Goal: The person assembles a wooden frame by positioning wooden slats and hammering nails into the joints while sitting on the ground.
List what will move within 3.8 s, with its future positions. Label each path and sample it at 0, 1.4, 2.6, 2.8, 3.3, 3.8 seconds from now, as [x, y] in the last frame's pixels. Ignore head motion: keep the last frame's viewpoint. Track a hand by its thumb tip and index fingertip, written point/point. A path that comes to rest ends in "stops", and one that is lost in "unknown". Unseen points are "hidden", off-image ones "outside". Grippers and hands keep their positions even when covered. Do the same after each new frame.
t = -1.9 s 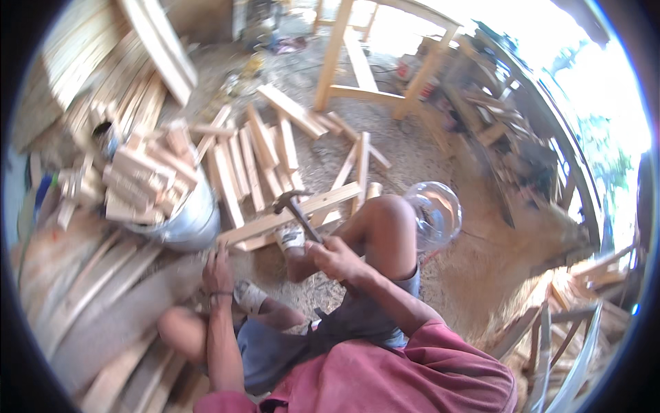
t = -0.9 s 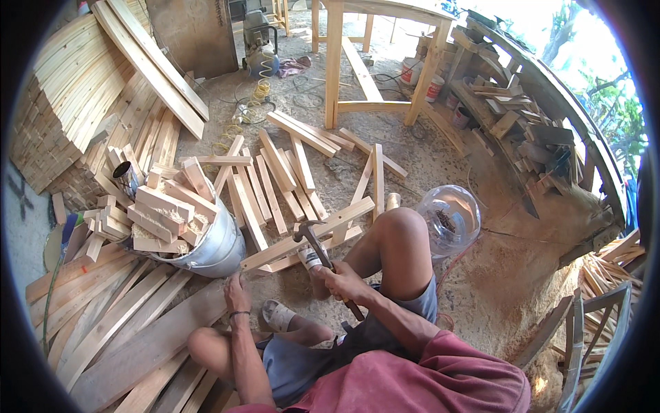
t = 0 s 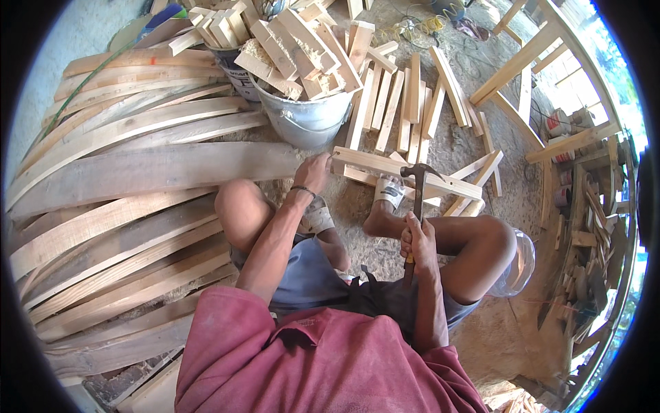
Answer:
claw hammer: [417, 212] [511, 161] [519, 297] [458, 300] hidden hidden
small wooden slat frame: [404, 178] [390, 173] [403, 173] [405, 177] [405, 183] [434, 170]
left hand: [329, 159]/[327, 159] [325, 164]/[326, 162] [337, 170]/[334, 166] [341, 166]/[335, 162] [360, 174]/[349, 159] [377, 173]/[358, 158]
right hand: [410, 213]/[405, 222] [442, 163]/[427, 145] [508, 297]/[501, 299] [449, 303]/[447, 306] [397, 308]/[397, 306] [503, 296]/[506, 294]

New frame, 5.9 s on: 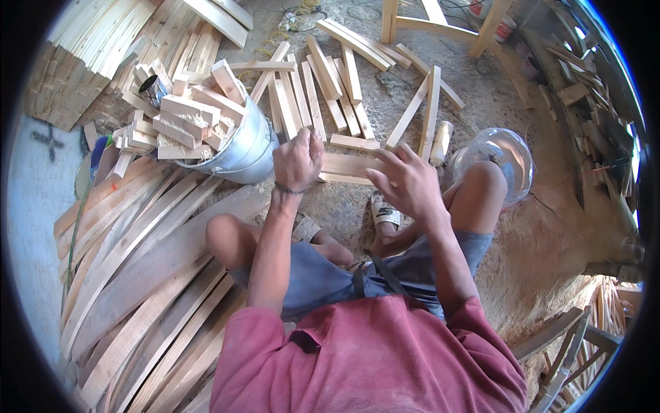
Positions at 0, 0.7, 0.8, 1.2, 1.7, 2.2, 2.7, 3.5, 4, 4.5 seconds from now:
small wooden slat frame: [349, 168] [368, 128] [370, 124] [371, 113] [371, 112] [371, 116] [372, 116] [366, 183] [367, 180] [335, 139]
left hand: [318, 132]/[312, 142] [337, 63]/[332, 67] [347, 63]/[340, 66] [356, 64]/[348, 68] [359, 62]/[350, 67] [357, 61]/[346, 60] [355, 67]/[347, 72] [330, 194]/[328, 193] [325, 186]/[325, 185] [289, 96]/[286, 105]
right hand: [378, 169]/[384, 150] [380, 86]/[393, 96] [384, 82]/[396, 93] [383, 69]/[396, 76] [385, 63]/[395, 69] [387, 62]/[395, 64] [386, 72]/[397, 81] [421, 174]/[422, 168] [420, 170]/[419, 169] [334, 112]/[367, 119]

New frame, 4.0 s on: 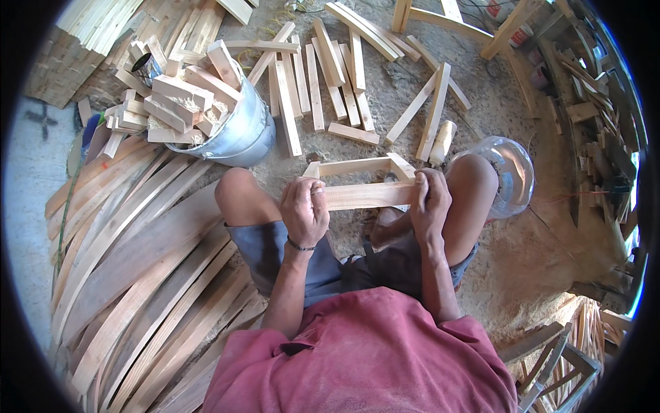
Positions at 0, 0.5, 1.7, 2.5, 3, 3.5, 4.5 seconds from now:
small wooden slat frame: [361, 182] [328, 132] [330, 108] [312, 105] [360, 107] [351, 167] [349, 193]
metal nail: [320, 190] hidden hidden hidden hidden hidden [276, 198]
left hand: [317, 184]/[317, 184] [285, 84]/[282, 93] [332, 42]/[326, 42] [330, 44]/[321, 44] [344, 45]/[333, 49] [328, 156]/[322, 157] [275, 191]/[285, 190]
right hand: [418, 175]/[417, 174] [332, 106]/[367, 116] [366, 42]/[374, 47] [365, 38]/[371, 46] [378, 51]/[392, 64] [384, 157]/[392, 151] [415, 199]/[406, 193]

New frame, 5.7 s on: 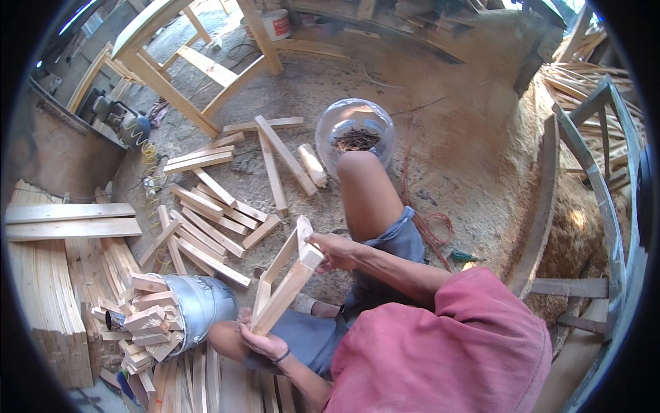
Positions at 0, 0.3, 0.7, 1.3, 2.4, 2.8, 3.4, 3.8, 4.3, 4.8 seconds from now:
small wooden slat frame: [284, 274] [283, 265] [295, 159] [364, 71] [348, 94] stops
metal nail: hidden hidden hidden hidden [296, 284] [311, 241] [320, 227] [325, 218] stops
left hand: [240, 328]/[249, 318] [245, 345]/[254, 335] [252, 233]/[262, 224] [241, 259]/[252, 262] [299, 278]/[302, 281] [318, 246]/[316, 240] [369, 264]/[369, 269] [366, 262]/[366, 265] stops
right hand: [307, 241]/[302, 252] [322, 244]/[313, 249] [378, 135]/[360, 135] [384, 84]/[380, 87] [385, 83]/[384, 78] [315, 245]/[303, 232] [324, 224]/[323, 217] stops

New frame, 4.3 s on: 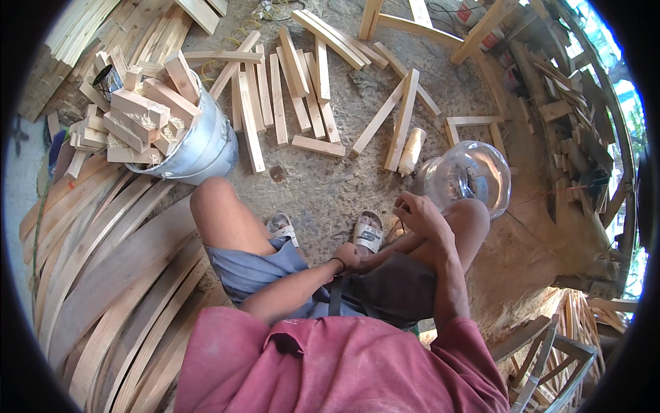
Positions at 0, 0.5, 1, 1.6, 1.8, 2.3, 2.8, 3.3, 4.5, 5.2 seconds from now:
metal nail: [398, 208] [398, 205] [400, 207] [396, 209] [393, 201] [393, 195] [399, 200] [409, 208] [407, 213] [418, 212]
left hand: [359, 256]/[356, 259] [363, 256]/[358, 258] [365, 258]/[355, 262] [357, 257]/[352, 260] [365, 260]/[362, 263] [356, 253]/[351, 255] [366, 200]/[362, 203] [374, 206]/[369, 209] [365, 206]/[362, 210] [362, 204]/[358, 207]
right hand: [397, 212]/[399, 206] [396, 210]/[398, 204] [396, 210]/[397, 204] [397, 212]/[393, 198] [396, 208]/[391, 194] [400, 203]/[392, 191] [394, 257]/[385, 246] [438, 218]/[442, 174] [429, 229]/[414, 194] [429, 241]/[406, 222]

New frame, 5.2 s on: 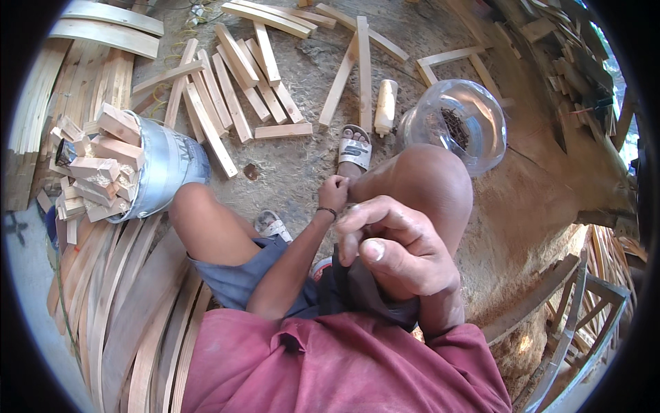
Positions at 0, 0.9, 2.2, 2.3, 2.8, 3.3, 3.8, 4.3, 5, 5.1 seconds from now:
left hand: [346, 179]/[343, 183] [356, 182]/[356, 186] [347, 181]/[346, 185] [341, 180]/[340, 182] [348, 181]/[346, 184] [353, 184]/[352, 188] [355, 183]/[354, 187] [353, 185]/[352, 186] [353, 187]/[351, 189] [348, 184]/[346, 186]
right hand: [371, 249]/[340, 224] [365, 256]/[336, 225] [328, 265]/[309, 238] [323, 265]/[305, 239] [334, 262]/[317, 232] [341, 255]/[325, 228] [347, 253]/[332, 225] [350, 248]/[337, 221] [343, 256]/[330, 229] [338, 260]/[326, 233]

